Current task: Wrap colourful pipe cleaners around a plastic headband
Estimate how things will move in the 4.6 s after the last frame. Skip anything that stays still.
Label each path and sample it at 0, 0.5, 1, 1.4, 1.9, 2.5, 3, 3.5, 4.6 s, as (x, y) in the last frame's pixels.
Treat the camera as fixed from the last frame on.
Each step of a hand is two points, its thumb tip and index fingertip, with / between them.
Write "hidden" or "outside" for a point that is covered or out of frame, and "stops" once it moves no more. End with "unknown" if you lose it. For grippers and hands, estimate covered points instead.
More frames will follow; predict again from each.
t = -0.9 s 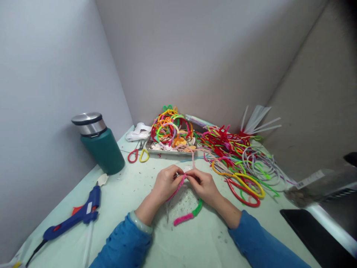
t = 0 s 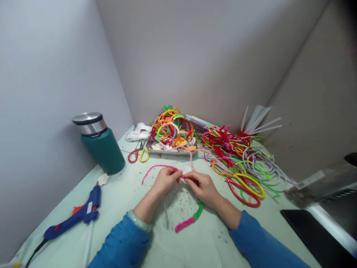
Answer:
hot pink pipe cleaner: (160, 165) (161, 167) (159, 165) (160, 164) (165, 164) (163, 166) (151, 191) (174, 197) (175, 197)
left hand: (184, 171)/(181, 181) (183, 171)/(182, 181) (183, 173)/(179, 178) (182, 173)/(180, 178) (182, 170)/(181, 175) (182, 175)/(187, 172) (183, 175)/(186, 176) (187, 175)/(185, 179) (183, 179)/(185, 177)
right hand: (188, 180)/(183, 180) (188, 180)/(185, 180) (203, 168)/(199, 165) (190, 176)/(188, 172) (189, 177)/(188, 179) (189, 177)/(188, 178) (190, 177)/(188, 179) (190, 178)/(188, 179) (190, 178)/(185, 176)

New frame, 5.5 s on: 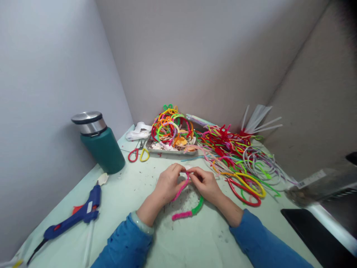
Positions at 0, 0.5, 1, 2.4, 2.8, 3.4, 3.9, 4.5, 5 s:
hot pink pipe cleaner: (178, 193) (176, 188) (163, 180) (162, 166) (161, 166) (166, 162) (164, 164) (161, 163) (162, 162)
large red and yellow scissors: (234, 182) (234, 182) (234, 182) (234, 182) (234, 182) (234, 182) (234, 182) (232, 180) (237, 204)
left hand: (189, 180)/(187, 174) (186, 175)/(187, 174) (184, 172)/(183, 176) (182, 171)/(184, 176) (182, 170)/(183, 176) (187, 172)/(182, 179) (184, 174)/(182, 179) (180, 172)/(181, 177) (180, 172)/(180, 177)
right hand: (191, 175)/(187, 174) (191, 176)/(187, 175) (189, 180)/(184, 178) (190, 180)/(184, 177) (190, 179)/(184, 177) (189, 178)/(185, 177) (203, 173)/(200, 174) (240, 189)/(233, 177) (245, 226)/(234, 193)

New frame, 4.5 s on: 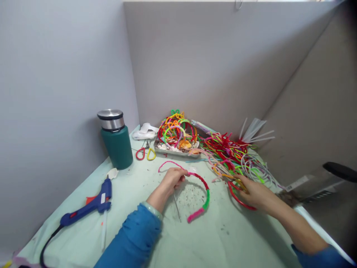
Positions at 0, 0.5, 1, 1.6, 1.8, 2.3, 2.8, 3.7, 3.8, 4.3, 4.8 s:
headband wrapped in pink, green and red: (208, 194) (207, 192) (207, 195) (208, 196) (208, 196) (209, 197) (209, 199) (209, 202) stops
hot pink pipe cleaner: (171, 162) (171, 161) (171, 162) (171, 162) (171, 162) (171, 162) (173, 162) (178, 160) (180, 160) (180, 164) (170, 175)
large red and yellow scissors: (233, 181) (239, 200) (220, 196) (217, 196) (216, 194) (217, 195) (239, 186) (244, 183) stops
right hand: (239, 189)/(233, 179) (245, 219)/(235, 192) (225, 205)/(219, 190) (221, 203)/(215, 189) (221, 201)/(214, 188) (220, 202)/(214, 189) (242, 188)/(242, 184) (198, 176)/(196, 181) stops

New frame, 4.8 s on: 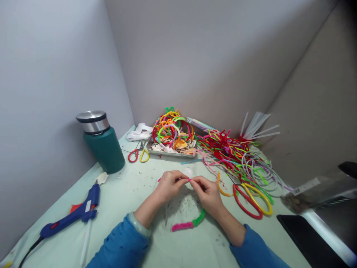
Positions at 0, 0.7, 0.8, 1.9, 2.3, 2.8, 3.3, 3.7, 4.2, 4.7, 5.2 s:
hot pink pipe cleaner: (160, 179) (175, 203) (173, 206) (175, 207) (174, 203) (172, 198) (173, 194) (173, 188) (174, 188) (180, 199) (174, 166)
left hand: (188, 180)/(190, 181) (189, 180)/(186, 186) (188, 181)/(183, 189) (185, 186)/(187, 184) (187, 182)/(187, 181) (189, 181)/(184, 185) (189, 181)/(182, 189) (188, 176)/(185, 179) (186, 179)/(187, 177) (192, 185)/(194, 186) (175, 162)/(179, 162)

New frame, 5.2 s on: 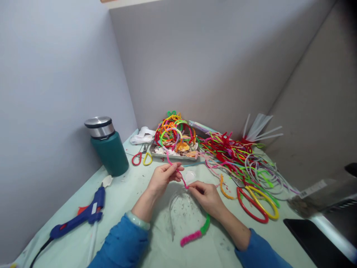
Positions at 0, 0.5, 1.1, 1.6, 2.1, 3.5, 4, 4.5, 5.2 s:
hot pink pipe cleaner: (177, 168) (174, 171) (173, 172) (173, 177) (175, 168) (172, 170) (190, 182) (176, 203) (177, 203)
left hand: (178, 165)/(182, 165) (169, 160)/(173, 157) (165, 160)/(167, 156) (189, 189)/(187, 175) (190, 181)/(185, 188) (188, 182)/(193, 181) (189, 182)/(191, 184) (192, 183)/(188, 189) (186, 189)/(190, 189)
right hand: (192, 188)/(188, 191) (191, 189)/(188, 192) (191, 190)/(187, 193) (193, 184)/(191, 186) stops

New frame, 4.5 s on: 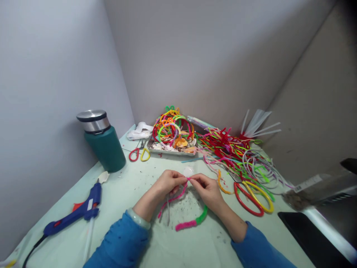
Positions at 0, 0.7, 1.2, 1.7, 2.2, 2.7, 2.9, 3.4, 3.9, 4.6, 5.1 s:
hot pink pipe cleaner: (174, 199) (174, 199) (179, 197) (176, 190) (173, 186) (181, 173) (175, 169) (175, 168) (187, 177) (188, 178) (178, 196)
left hand: (190, 178)/(186, 184) (184, 185)/(188, 184) (185, 183)/(188, 180) (188, 178)/(186, 182) (189, 176)/(182, 185) (182, 167)/(185, 180) (187, 172)/(183, 184) (187, 174)/(182, 183) (185, 178)/(190, 175) (187, 178)/(188, 179) (189, 179)/(186, 184)

